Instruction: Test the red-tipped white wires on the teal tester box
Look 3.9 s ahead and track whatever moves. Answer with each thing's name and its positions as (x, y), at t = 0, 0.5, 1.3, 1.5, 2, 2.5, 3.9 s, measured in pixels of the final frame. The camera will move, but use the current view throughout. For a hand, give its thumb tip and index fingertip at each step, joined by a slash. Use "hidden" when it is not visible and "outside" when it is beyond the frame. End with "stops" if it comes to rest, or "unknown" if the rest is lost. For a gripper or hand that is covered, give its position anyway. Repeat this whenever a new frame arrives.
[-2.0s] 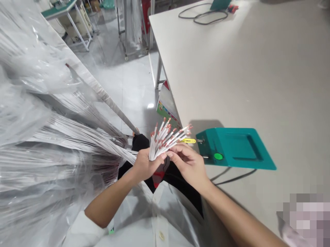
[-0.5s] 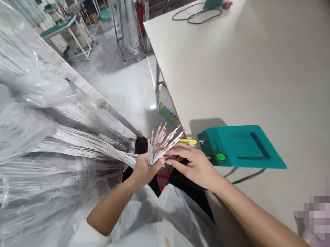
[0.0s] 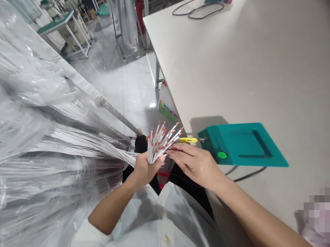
bundle of red-tipped white wires: (155, 150) (162, 158) (148, 151) (148, 151) (149, 153) (148, 154) (152, 156)
right hand: (175, 156)/(167, 154) (177, 155)/(178, 163) (167, 158)/(166, 159) (165, 157)/(163, 158) (168, 155)/(165, 158) (170, 155)/(165, 151) (168, 157)/(164, 155)

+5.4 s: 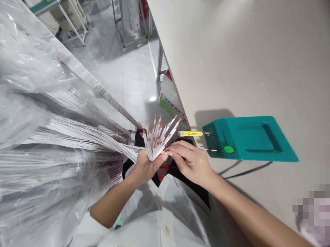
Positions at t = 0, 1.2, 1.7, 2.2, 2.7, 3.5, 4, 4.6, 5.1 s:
bundle of red-tipped white wires: (154, 148) (160, 149) (161, 133) (167, 129) (170, 131) (155, 136) (159, 144) (159, 144) (150, 142)
left hand: (168, 155)/(168, 158) (171, 156)/(170, 160) (175, 139)/(173, 130) (182, 136)/(178, 126) (182, 138)/(180, 129) (173, 142)/(170, 132) (176, 156)/(173, 159) (172, 151)/(171, 157) (164, 144)/(166, 147)
right hand: (171, 152)/(165, 153) (177, 152)/(171, 154) (205, 135)/(194, 129) (201, 130)/(202, 134) (197, 133)/(200, 131) (183, 146)/(177, 140) (173, 147)/(170, 150) (173, 145)/(172, 149) (174, 145)/(173, 148)

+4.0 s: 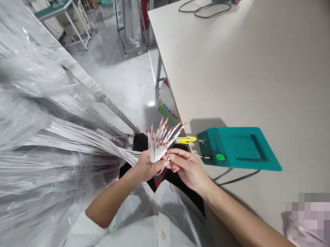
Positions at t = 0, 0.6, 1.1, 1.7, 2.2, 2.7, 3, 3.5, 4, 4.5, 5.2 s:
bundle of red-tipped white wires: (156, 150) (156, 150) (148, 147) (151, 149) (158, 154) (148, 148) (155, 152) (162, 161) (164, 168) (158, 157) (148, 152)
left hand: (171, 162)/(168, 165) (168, 157)/(167, 163) (161, 150)/(163, 153) (162, 153)/(164, 157) (164, 164)/(161, 169) (160, 154)/(159, 161) (165, 160)/(162, 163) (166, 165)/(161, 171) (164, 171)/(163, 178) (165, 164)/(162, 167) (162, 157)/(162, 165)
right hand: (169, 154)/(166, 156) (169, 152)/(168, 155) (170, 151)/(169, 154) (170, 157)/(165, 153) (170, 164)/(164, 161) (170, 159)/(165, 156) (168, 160)/(163, 157) (173, 163)/(170, 164) (174, 161)/(171, 167) (166, 161)/(164, 164) (164, 157)/(162, 157)

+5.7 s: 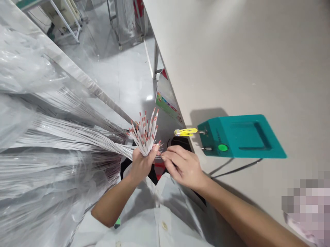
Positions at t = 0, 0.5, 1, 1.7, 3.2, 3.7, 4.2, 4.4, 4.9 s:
bundle of red-tipped white wires: (145, 144) (152, 148) (152, 149) (149, 149) (154, 150) (147, 145) (152, 149) (154, 149) (146, 145)
left hand: (158, 146)/(160, 153) (162, 152)/(162, 158) (161, 153)/(162, 155) (159, 151)/(159, 155) (163, 155)/(162, 154) (160, 151)/(158, 155) (164, 156)/(161, 157) (165, 157)/(161, 159) (158, 149)/(158, 155)
right hand: (167, 157)/(162, 156) (168, 150)/(165, 151) (169, 152)/(164, 146) (170, 150)/(164, 150) (167, 152)/(165, 152) (167, 153)/(164, 155) (166, 153)/(165, 153) (168, 153)/(166, 155) (169, 150)/(166, 151)

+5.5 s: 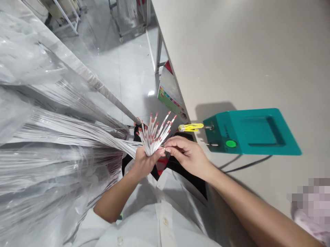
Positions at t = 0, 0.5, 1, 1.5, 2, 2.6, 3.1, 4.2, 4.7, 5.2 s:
bundle of red-tipped white wires: (151, 145) (154, 147) (164, 163) (156, 150) (151, 147) (151, 149) (145, 145) (150, 148) stops
left hand: (164, 150)/(164, 154) (164, 151)/(163, 154) (163, 165)/(167, 171) (164, 158)/(163, 162) (163, 157)/(163, 151) (164, 153)/(165, 158) (157, 147)/(160, 152) (163, 149)/(165, 157) (163, 148)/(165, 157) (161, 148)/(163, 155)
right hand: (167, 147)/(164, 149) (172, 151)/(166, 147) (176, 160)/(177, 168) (173, 145)/(171, 150) (164, 159)/(160, 157) (166, 150)/(163, 155) (171, 151)/(166, 153) (166, 146)/(163, 150) (165, 146)/(164, 149) (166, 147)/(165, 148)

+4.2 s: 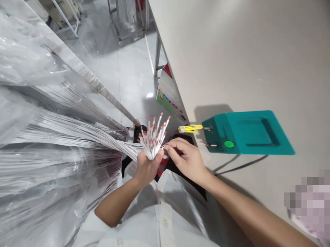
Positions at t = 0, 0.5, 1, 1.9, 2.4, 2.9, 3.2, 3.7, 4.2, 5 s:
left hand: (165, 150)/(166, 158) (164, 149)/(166, 157) (162, 149)/(164, 156) (160, 149)/(162, 159) (165, 152)/(163, 162) (163, 150)/(164, 160) (164, 153)/(163, 161) (160, 148)/(162, 156) (163, 151)/(165, 156) (162, 148)/(162, 151)
right hand: (167, 146)/(165, 151) (166, 146)/(166, 149) (167, 147)/(166, 148) (165, 152)/(163, 157) (166, 147)/(165, 149) (167, 149)/(162, 148) (167, 153)/(166, 154) (168, 149)/(165, 144) (167, 148)/(164, 152) (169, 145)/(165, 147)

